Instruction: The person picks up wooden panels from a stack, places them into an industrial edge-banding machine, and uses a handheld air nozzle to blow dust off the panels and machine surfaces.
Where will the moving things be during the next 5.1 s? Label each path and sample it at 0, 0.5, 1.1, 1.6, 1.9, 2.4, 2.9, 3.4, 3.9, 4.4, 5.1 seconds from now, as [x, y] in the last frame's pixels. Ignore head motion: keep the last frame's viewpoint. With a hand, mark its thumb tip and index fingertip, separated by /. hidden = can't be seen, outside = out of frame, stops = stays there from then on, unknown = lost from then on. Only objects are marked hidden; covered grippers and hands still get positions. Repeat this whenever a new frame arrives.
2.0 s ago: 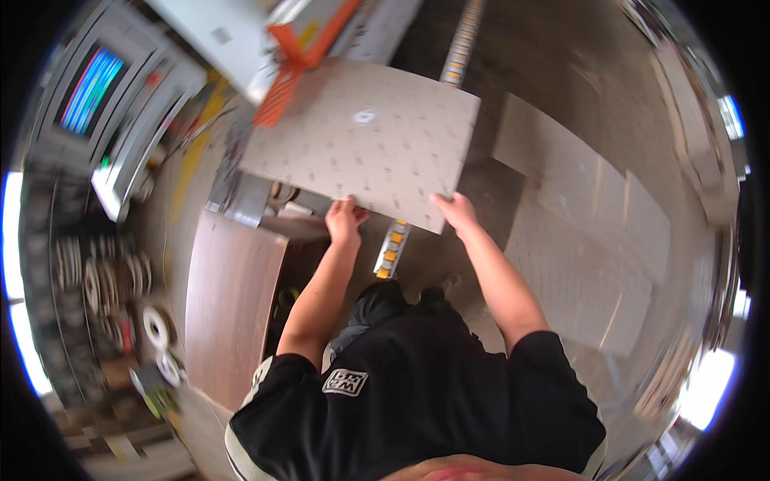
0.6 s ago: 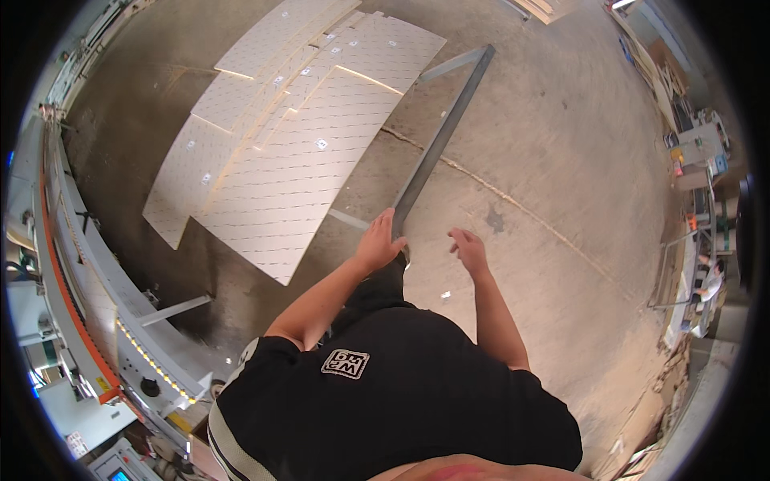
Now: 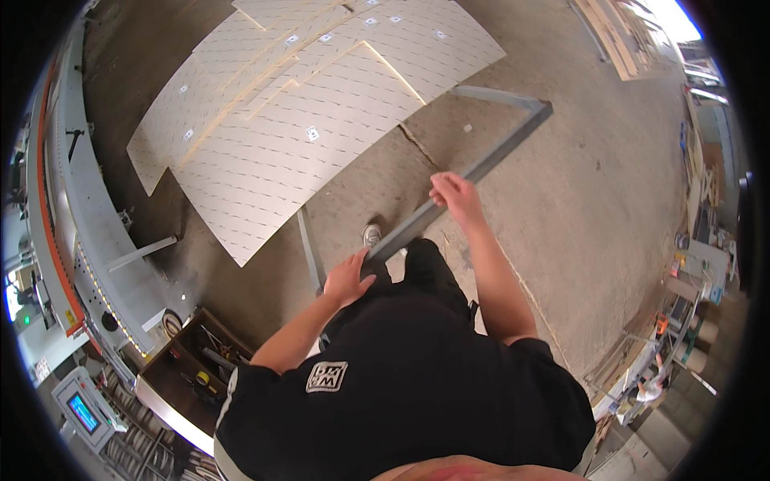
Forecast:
small beige film-covered panel: [433, 51] [433, 51] [449, 44] [439, 34] [418, 52] [299, 155] [210, 360] [178, 400] [139, 368] [134, 339] [136, 337]
air nozzle gun with hose: hidden hidden hidden hidden hidden hidden hidden hidden hidden [101, 383] [108, 404]
left hand: [372, 278]/[364, 249] [432, 237]/[421, 227] [426, 218]/[420, 220] [424, 121]/[432, 121] [404, 127]/[403, 127] [319, 268]/[316, 256] [271, 378]/[267, 369] [239, 420]/[236, 413] [177, 394]/[176, 386] [130, 381]/[133, 377] [111, 392]/[113, 393]
right hand: [437, 179]/[432, 184] [446, 109]/[448, 115] [452, 96]/[454, 105] [432, 111]/[431, 118] [462, 78]/[455, 84] [389, 143]/[381, 146] [262, 271]/[258, 271] [187, 296]/[202, 300] [153, 296]/[166, 300] [155, 323]/[161, 316] [165, 334]/[174, 324]

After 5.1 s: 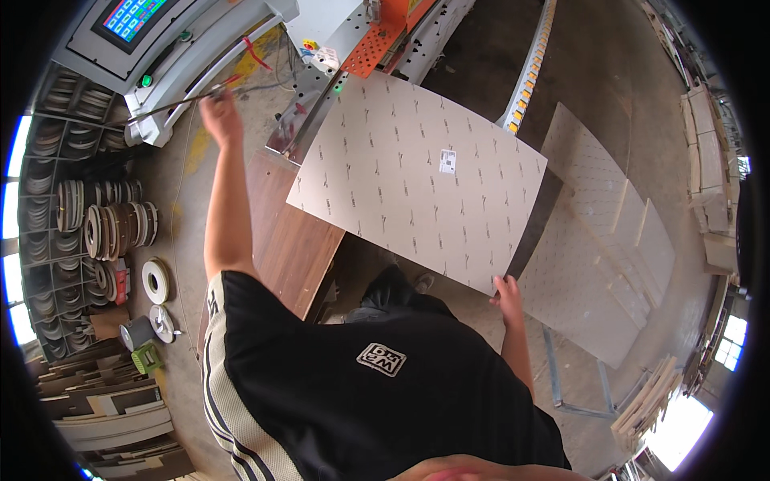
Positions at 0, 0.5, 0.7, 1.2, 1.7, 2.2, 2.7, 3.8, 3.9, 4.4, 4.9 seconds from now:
small beige film-covered panel: [423, 180] [416, 174] [422, 178] [418, 173] [416, 170] [412, 173] [412, 174] [415, 170] [415, 173] [422, 162] [429, 149]
air nozzle gun with hose: [205, 96] [276, 192] [306, 183] [374, 248] [331, 316] [371, 360] [286, 288] [308, 274] [312, 279] [358, 340] [274, 355]
left hand: [227, 89]/[221, 93] [272, 196]/[258, 189] [302, 189]/[287, 183] [363, 251]/[352, 241] [325, 318]/[316, 306] [364, 363]/[354, 352] [289, 270]/[288, 277] [316, 271]/[307, 272] [319, 277]/[308, 277] [357, 345]/[348, 335] [270, 308]/[262, 304]
right hand: [497, 278]/[498, 278] [493, 266]/[488, 268] [493, 268]/[484, 270] [496, 267]/[482, 267] [500, 255]/[486, 258] [497, 254]/[485, 259] [503, 255]/[486, 264] [481, 242]/[473, 238] [482, 243]/[474, 239] [483, 230]/[475, 227] [489, 244]/[482, 239]

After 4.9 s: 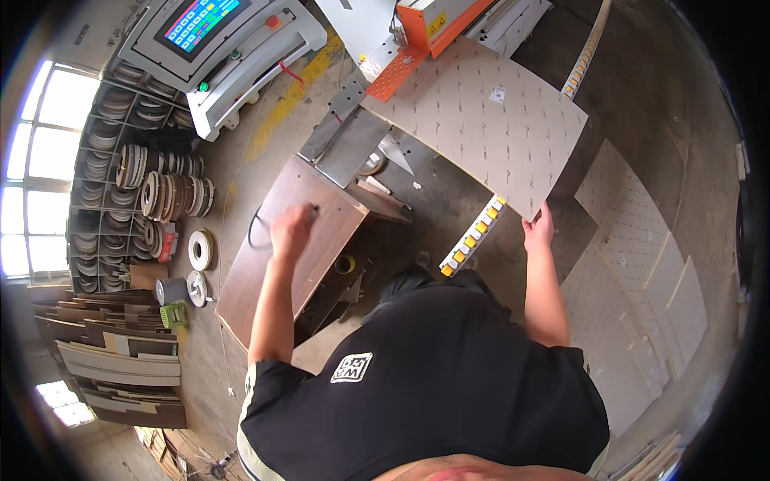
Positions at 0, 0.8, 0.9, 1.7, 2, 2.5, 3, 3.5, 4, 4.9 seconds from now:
small beige film-covered panel: [487, 120] [524, 89] [524, 89] [524, 89] [524, 89] [524, 89] [524, 89] [524, 89] hidden hidden
long beige film-covered panel: [602, 349] [602, 349] [602, 349] [602, 349] [602, 349] [588, 361] [600, 364] [591, 357] [534, 300] [511, 271]
air nozzle gun with hose: [308, 213] [320, 98] [325, 104] hidden hidden hidden hidden hidden [320, 105] [296, 96]
left hand: [316, 217]/[310, 210] [322, 98]/[315, 95] [325, 100]/[316, 100] [520, 328]/[518, 324] [518, 311]/[517, 313] [525, 310]/[519, 306] [533, 308]/[528, 305] [513, 270]/[509, 271] [424, 194]/[421, 200] [314, 97]/[310, 99]
right hand: [543, 202]/[537, 201] [462, 370]/[459, 367] [461, 370]/[458, 367] [497, 391]/[488, 390] [495, 388]/[484, 388] [459, 406]/[450, 406] [477, 403]/[469, 403] [545, 377]/[538, 372] [505, 339]/[496, 336] [494, 325]/[483, 325]

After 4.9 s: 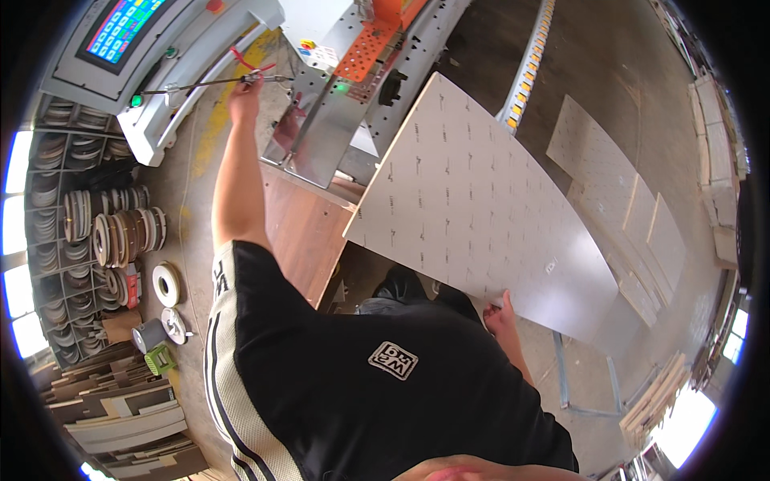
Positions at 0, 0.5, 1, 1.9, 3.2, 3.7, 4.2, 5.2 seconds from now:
long beige film-covered panel: [505, 228] [510, 224] [507, 224] [513, 235] [511, 246] [509, 242] [494, 218] [502, 224]
air nozzle gun with hose: [241, 79] [265, 108] [228, 177] [394, 231] [448, 307] [433, 297] [256, 270] [241, 70]
left hand: [259, 80]/[253, 84] [273, 109]/[259, 101] [230, 185]/[214, 171] [361, 227]/[353, 211] [432, 310]/[423, 295] [428, 301]/[415, 299] [262, 277]/[252, 274] [250, 76]/[251, 78]
right hand: [508, 289]/[496, 292] [508, 288]/[496, 290] [510, 287]/[497, 290] [494, 286]/[483, 289] [520, 305]/[510, 298] [531, 305]/[519, 301] [532, 302]/[520, 297] [520, 311]/[508, 314]

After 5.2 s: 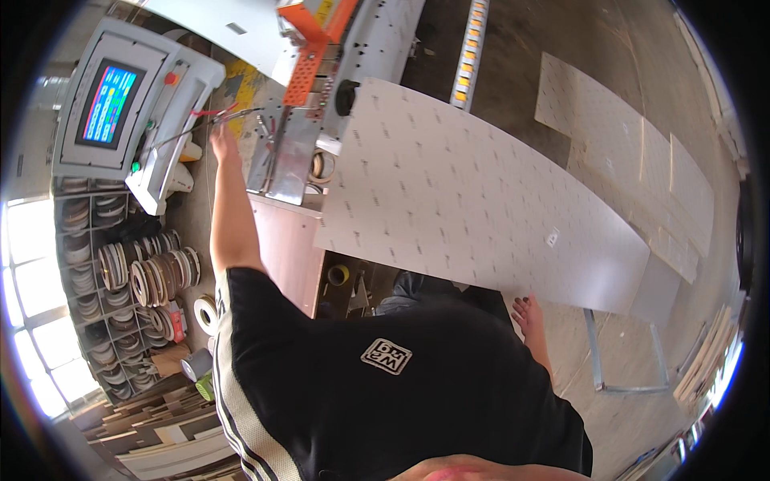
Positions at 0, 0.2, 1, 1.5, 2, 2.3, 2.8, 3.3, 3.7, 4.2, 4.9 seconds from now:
long beige film-covered panel: [505, 204] [507, 214] [526, 224] [535, 222] [533, 218] [535, 216] [547, 213] [628, 232] stops
air nozzle gun with hose: [217, 118] [246, 135] [246, 135] [246, 135] [246, 135] [246, 135] [246, 135] [246, 135] hidden hidden hidden
left hand: [225, 120]/[228, 121] [295, 151]/[278, 138] [415, 233]/[406, 211] [406, 216]/[396, 198] [410, 214]/[397, 198] [410, 213]/[398, 199] [414, 212]/[408, 203] [426, 247]/[427, 248] [433, 252]/[431, 251] [452, 265]/[446, 257] [565, 270]/[562, 272]
right hand: [532, 294]/[522, 298] [554, 304]/[543, 310] [598, 306]/[588, 297] [610, 310]/[598, 304] [606, 301]/[595, 300] [610, 299]/[599, 298] [604, 297]/[596, 293] [569, 323]/[560, 325] [559, 375]/[561, 378] [534, 393]/[535, 396] [529, 396]/[530, 398]

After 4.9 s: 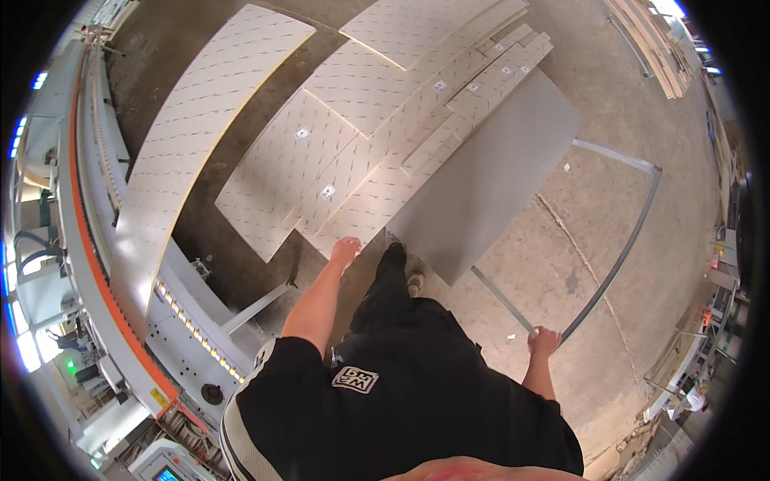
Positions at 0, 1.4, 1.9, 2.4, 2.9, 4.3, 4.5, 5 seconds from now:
medium beige film-covered panel: [415, 18] [415, 18] [415, 18] [415, 18] [415, 18] [377, 153] [357, 202] [312, 329]
wide long beige film-covered panel: [359, 87] [387, 92] [387, 95] [366, 124] [326, 195] [288, 178] stops
left hand: [355, 244]/[358, 247] [404, 156]/[405, 159] [404, 154]/[404, 159] [384, 194]/[387, 199] [346, 271]/[341, 275] [353, 242]/[354, 243] [323, 278]/[325, 278] [276, 386]/[288, 393]
right hand: [529, 337]/[535, 333] [503, 354]/[513, 353] [501, 355]/[510, 354] [504, 326]/[511, 323] [477, 286]/[480, 283] [415, 239]/[412, 249] [413, 246]/[411, 257] [426, 258]/[419, 262]

